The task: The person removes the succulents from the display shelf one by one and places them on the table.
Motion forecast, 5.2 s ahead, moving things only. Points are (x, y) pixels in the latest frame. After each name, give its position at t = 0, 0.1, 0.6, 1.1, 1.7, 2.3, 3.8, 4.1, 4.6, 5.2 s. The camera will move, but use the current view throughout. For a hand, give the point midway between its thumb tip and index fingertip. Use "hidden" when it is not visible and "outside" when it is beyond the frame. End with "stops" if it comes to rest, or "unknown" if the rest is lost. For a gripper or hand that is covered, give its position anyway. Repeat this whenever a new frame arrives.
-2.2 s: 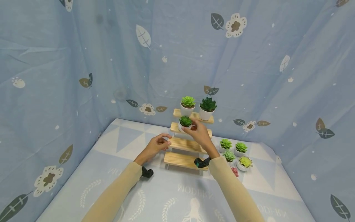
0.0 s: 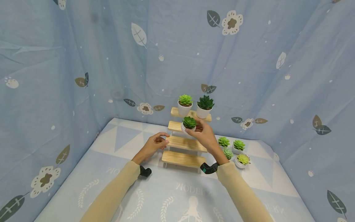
small green succulent in white pot: (189, 125) (189, 126) (193, 129) (197, 130) (202, 133) (207, 135) (217, 143) (219, 145) (223, 147) (229, 153)
right hand: (188, 123) (189, 124) (192, 128) (196, 129) (201, 132) (206, 134) (216, 142) (218, 143) (222, 146) (229, 151)

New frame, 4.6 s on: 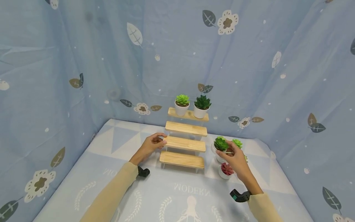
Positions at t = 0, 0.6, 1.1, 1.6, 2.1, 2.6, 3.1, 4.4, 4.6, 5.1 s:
small green succulent in white pot: (220, 146) (227, 152) (231, 156) (236, 161) (241, 165) (246, 170) (246, 174) stops
right hand: (220, 145) (227, 150) (231, 154) (236, 158) (240, 164) (245, 168) (245, 173) (244, 173) (246, 171) (251, 160)

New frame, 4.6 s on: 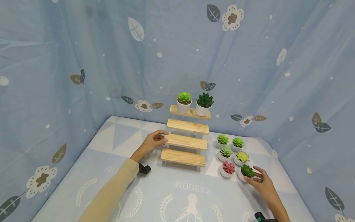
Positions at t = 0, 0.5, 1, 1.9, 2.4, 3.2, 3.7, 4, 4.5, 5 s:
right hand: (248, 170) (253, 159) (246, 146) (232, 131) (222, 123) (211, 111) (207, 107) (206, 105) (205, 103) (204, 103)

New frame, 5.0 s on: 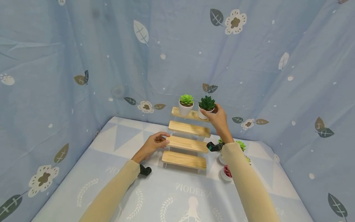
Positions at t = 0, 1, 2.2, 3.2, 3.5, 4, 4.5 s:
dark green succulent in tall white pot: (206, 107) (209, 111) (218, 125) (226, 138) (229, 145) (230, 153) (231, 163)
right hand: (206, 106) (211, 109) (218, 124) (229, 137) (231, 143) (234, 151) (233, 161)

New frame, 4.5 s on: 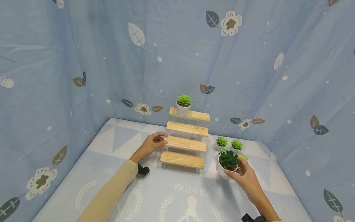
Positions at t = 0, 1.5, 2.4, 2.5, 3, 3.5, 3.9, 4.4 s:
dark green succulent in tall white pot: (227, 164) (231, 182) (244, 188) stops
right hand: (229, 162) (233, 181) (247, 188) (248, 189) (253, 190) (254, 191) (254, 191) (262, 175)

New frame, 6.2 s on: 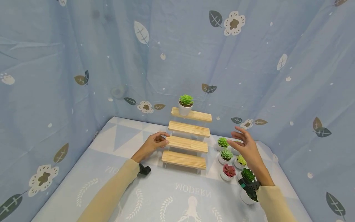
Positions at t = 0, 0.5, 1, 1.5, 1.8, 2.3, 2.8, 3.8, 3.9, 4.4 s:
right hand: (231, 133) (217, 126) (206, 119) (198, 113) (194, 109) (190, 106) (187, 104) (185, 103) (185, 103) (190, 103)

